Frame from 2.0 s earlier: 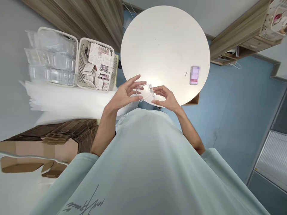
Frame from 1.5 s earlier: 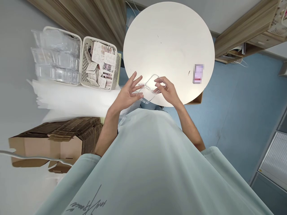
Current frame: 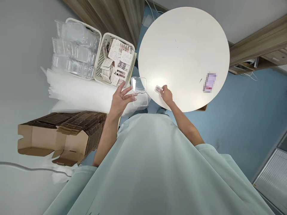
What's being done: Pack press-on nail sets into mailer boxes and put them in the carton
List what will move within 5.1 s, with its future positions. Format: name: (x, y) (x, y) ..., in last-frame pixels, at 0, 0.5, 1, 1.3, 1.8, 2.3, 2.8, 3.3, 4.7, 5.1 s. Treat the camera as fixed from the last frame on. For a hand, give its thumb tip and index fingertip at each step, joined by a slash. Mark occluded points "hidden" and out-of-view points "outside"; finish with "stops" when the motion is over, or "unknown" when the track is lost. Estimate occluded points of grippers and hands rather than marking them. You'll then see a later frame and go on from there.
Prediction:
clear plastic hinged case: (139, 92) (165, 92) (175, 96) (173, 96) (171, 96) (171, 99) (172, 101) (170, 95) (154, 88) (154, 90)
card of pink press-on nails: (159, 90) (188, 93) (182, 104) (178, 107) (173, 107) (175, 110) (178, 107) (177, 98) (154, 88) (154, 90)
left hand: (137, 99)/(126, 80) (161, 98)/(155, 78) (171, 102)/(165, 79) (169, 102)/(164, 80) (165, 102)/(161, 81) (166, 103)/(163, 83) (165, 97)/(161, 80) (166, 93)/(161, 76) (150, 91)/(149, 89) (150, 95)/(150, 92)
right hand: (162, 91)/(162, 89) (186, 94)/(189, 92) (178, 101)/(179, 97) (174, 103)/(174, 99) (172, 101)/(172, 99) (185, 82)/(177, 85) (188, 97)/(182, 93) (176, 106)/(181, 95) (156, 91)/(157, 92) (156, 94)/(158, 93)

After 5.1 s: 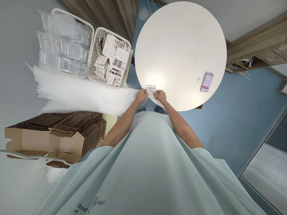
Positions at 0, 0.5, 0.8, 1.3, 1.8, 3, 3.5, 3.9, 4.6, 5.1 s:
card of pink press-on nails: (152, 90) (146, 91) (143, 93) (135, 95) (135, 95) hidden hidden hidden hidden hidden
white foam wrapping sheet: hidden hidden hidden hidden hidden (107, 88) (169, 78) (183, 76) (174, 76) (170, 79)
left hand: (148, 94)/(147, 91) (120, 98)/(119, 93) (102, 96)/(94, 90) (105, 96)/(104, 91) (106, 95)/(99, 90) (113, 96)/(116, 94) (156, 86)/(150, 82) (171, 78)/(169, 80) (160, 77)/(160, 77) (148, 95)/(151, 87)
right hand: (154, 93)/(155, 92) (144, 94)/(144, 93) (111, 95)/(116, 94) (106, 100)/(108, 99) (105, 101)/(107, 100) (114, 96)/(119, 92) (185, 82)/(182, 85) unknown

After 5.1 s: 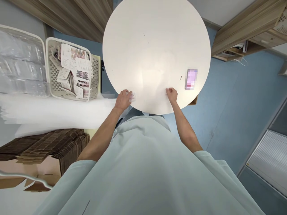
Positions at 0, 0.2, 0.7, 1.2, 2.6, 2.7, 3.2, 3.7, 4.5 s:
clear plastic hinged case: (132, 96) (133, 95) (153, 95) (153, 96) hidden hidden hidden hidden hidden
card of pink press-on nails: hidden (134, 96) (153, 95) (152, 95) hidden hidden hidden hidden hidden
left hand: (130, 102)/(132, 93) (131, 101)/(133, 91) (150, 100)/(152, 92) (152, 101)/(152, 92) (144, 96)/(145, 96) (144, 96)/(144, 96) (151, 104)/(152, 96) (154, 105)/(152, 95) (148, 98)/(148, 94)
right hand: (167, 88)/(167, 90) (166, 92)/(168, 91) (166, 99)/(166, 99) (160, 100)/(159, 102) (152, 96)/(154, 96) (153, 96)/(153, 95) (153, 95)/(154, 95) (153, 95)/(156, 95) (156, 96)/(154, 93)

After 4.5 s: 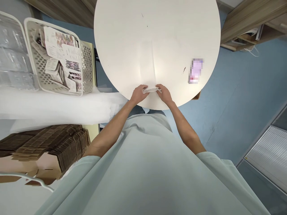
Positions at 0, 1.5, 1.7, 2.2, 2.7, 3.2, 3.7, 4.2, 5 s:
white foam wrapping sheet: (149, 75) (149, 82) (149, 84) (149, 80) (149, 82) (147, 90) (146, 87) (144, 89) (124, 84)
left hand: (148, 92)/(148, 87) (148, 101)/(148, 90) (146, 99)/(147, 92) (147, 87)/(144, 89) (147, 92)/(149, 83) (145, 99)/(145, 93) (144, 89)/(141, 92) (143, 95)/(139, 93) (119, 90)/(117, 85)
right hand: (157, 90)/(155, 87) (150, 99)/(149, 92) (150, 99)/(150, 93) (152, 86)/(153, 85) (151, 93)/(150, 86) (151, 98)/(151, 94) (152, 87)/(151, 82) (150, 92)/(150, 92) (129, 88)/(130, 89)

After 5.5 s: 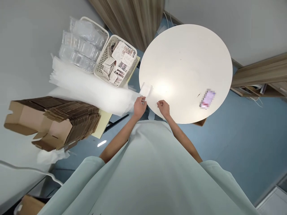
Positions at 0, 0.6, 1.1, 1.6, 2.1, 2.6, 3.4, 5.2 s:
brown cardboard mailer box: (39, 125) (39, 125) (39, 125) (39, 125) (42, 125) outside (166, 93) (173, 94)
left hand: (144, 102)/(146, 98) (119, 112)/(120, 111) (72, 131)/(66, 130) (72, 133)/(73, 128) (68, 133)/(76, 127) outside (160, 109)/(169, 107) unknown
right hand: (158, 102)/(158, 103) (150, 107)/(150, 108) (98, 122)/(105, 119) (65, 134)/(73, 130) (86, 130)/(85, 127) (63, 135)/(66, 128) (181, 107)/(183, 104) (170, 110)/(177, 97)

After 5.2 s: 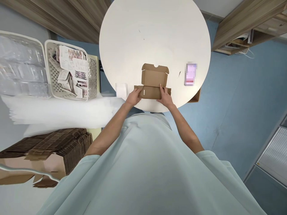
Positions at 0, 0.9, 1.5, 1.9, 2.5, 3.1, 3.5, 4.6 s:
white foam wrapping sheet: (122, 90) (122, 90) (122, 90) (122, 90) (122, 90) (122, 90) (121, 90) (152, 95)
right hand: (158, 100)/(159, 84) (156, 100)/(158, 83) (155, 101)/(158, 83) (168, 94)/(169, 92) (159, 94)/(161, 95) (163, 94)/(162, 94) (163, 96)/(163, 100) (153, 96)/(155, 97)

